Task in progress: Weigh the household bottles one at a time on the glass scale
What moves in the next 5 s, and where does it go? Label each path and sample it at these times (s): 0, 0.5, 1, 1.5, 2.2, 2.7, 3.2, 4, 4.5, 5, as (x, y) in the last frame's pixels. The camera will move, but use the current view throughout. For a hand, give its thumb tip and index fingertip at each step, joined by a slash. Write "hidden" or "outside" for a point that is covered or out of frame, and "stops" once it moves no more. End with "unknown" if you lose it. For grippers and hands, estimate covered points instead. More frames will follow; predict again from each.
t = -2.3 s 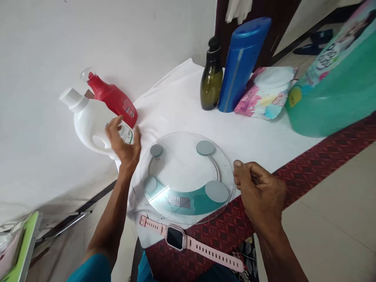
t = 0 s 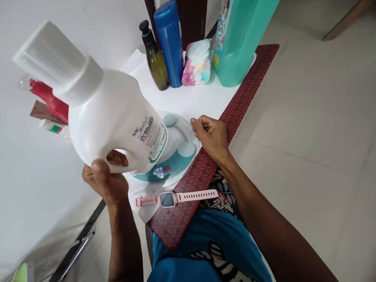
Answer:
white detergent jug: (115, 118) (110, 120) (101, 109) (124, 60) (130, 55) stops
red detergent jug: (52, 100) (52, 100) (52, 100) (52, 100) (52, 100) (73, 109) (76, 111) (104, 122) (119, 122) (112, 105)

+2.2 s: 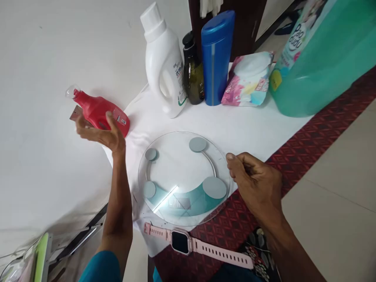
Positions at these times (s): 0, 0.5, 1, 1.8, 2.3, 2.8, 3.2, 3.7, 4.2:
red detergent jug: (103, 113) (103, 114) (105, 118) (127, 149) (142, 149) (138, 130) (135, 115) (147, 88) (209, 55)
left hand: (110, 108)/(91, 118) (104, 117)/(98, 122) (107, 115)/(105, 128) (132, 170)/(122, 186) (106, 187)/(126, 185) unknown
right hand: (227, 154)/(233, 176) (222, 153)/(231, 175) (221, 152)/(232, 175) (222, 152)/(229, 172) (224, 152)/(231, 173) (224, 152)/(231, 172) (229, 151)/(236, 174) (232, 150)/(241, 174) (237, 150)/(244, 174)

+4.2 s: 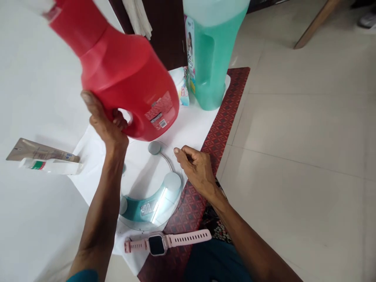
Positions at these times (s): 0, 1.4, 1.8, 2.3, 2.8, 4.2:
red detergent jug: (129, 82) (167, 86) stops
small clear bottle with white cap and green label: (52, 166) (53, 167) (58, 175) (114, 176) (123, 174) (185, 118)
left hand: (79, 84)/(108, 111) (70, 164)/(48, 171) (70, 170)/(55, 178) (127, 185)/(107, 174) (119, 196)/(110, 167) (197, 136)/(174, 119)

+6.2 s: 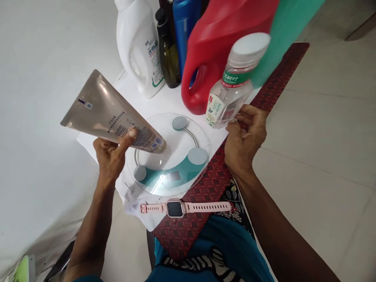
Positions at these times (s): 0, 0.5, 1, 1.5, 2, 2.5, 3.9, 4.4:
small clear bottle with white cap and green label: (230, 92) (228, 93) (231, 92) (229, 93) (227, 94) (223, 94) (132, 136) (148, 141)
beige squeeze tube: (112, 116) (136, 118) (137, 116) (109, 61) (165, 52) stops
left hand: (137, 131)/(133, 133) (163, 141)/(156, 138) (158, 145)/(152, 142) (135, 89)/(132, 94) (171, 75)/(166, 77) (170, 74)/(152, 67) (151, 142)/(128, 125) (161, 151)/(137, 135)
right hand: (230, 125)/(237, 111) (230, 124)/(238, 109) (231, 123)/(238, 110) (231, 122)/(237, 109) (231, 122)/(237, 109) (231, 121)/(238, 107) (226, 121)/(228, 115) (225, 124)/(227, 118)

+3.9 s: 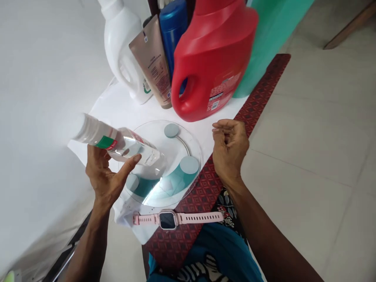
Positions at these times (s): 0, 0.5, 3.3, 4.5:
white detergent jug: (126, 53) (126, 53) (128, 51) (100, 123)
small clear bottle with white cap and green label: (122, 146) (138, 151) (65, 117) (65, 117)
left hand: (140, 154)/(116, 137) (151, 162)/(126, 146) (126, 61)/(124, 78) (69, 156)/(72, 178)
right hand: (216, 130)/(217, 124) (215, 133)/(216, 127) (211, 131)/(208, 130) (207, 131)/(205, 131)

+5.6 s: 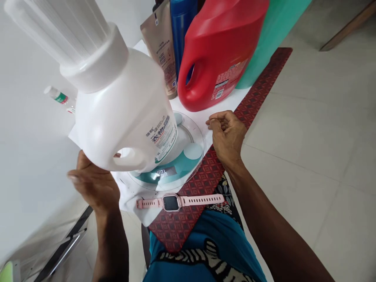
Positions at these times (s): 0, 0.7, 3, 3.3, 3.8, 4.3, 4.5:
white detergent jug: (123, 110) (64, 111) (52, 104) stops
beige squeeze tube: (162, 49) (162, 49) (162, 49) (160, 46) (170, 37) (133, 41) (133, 96)

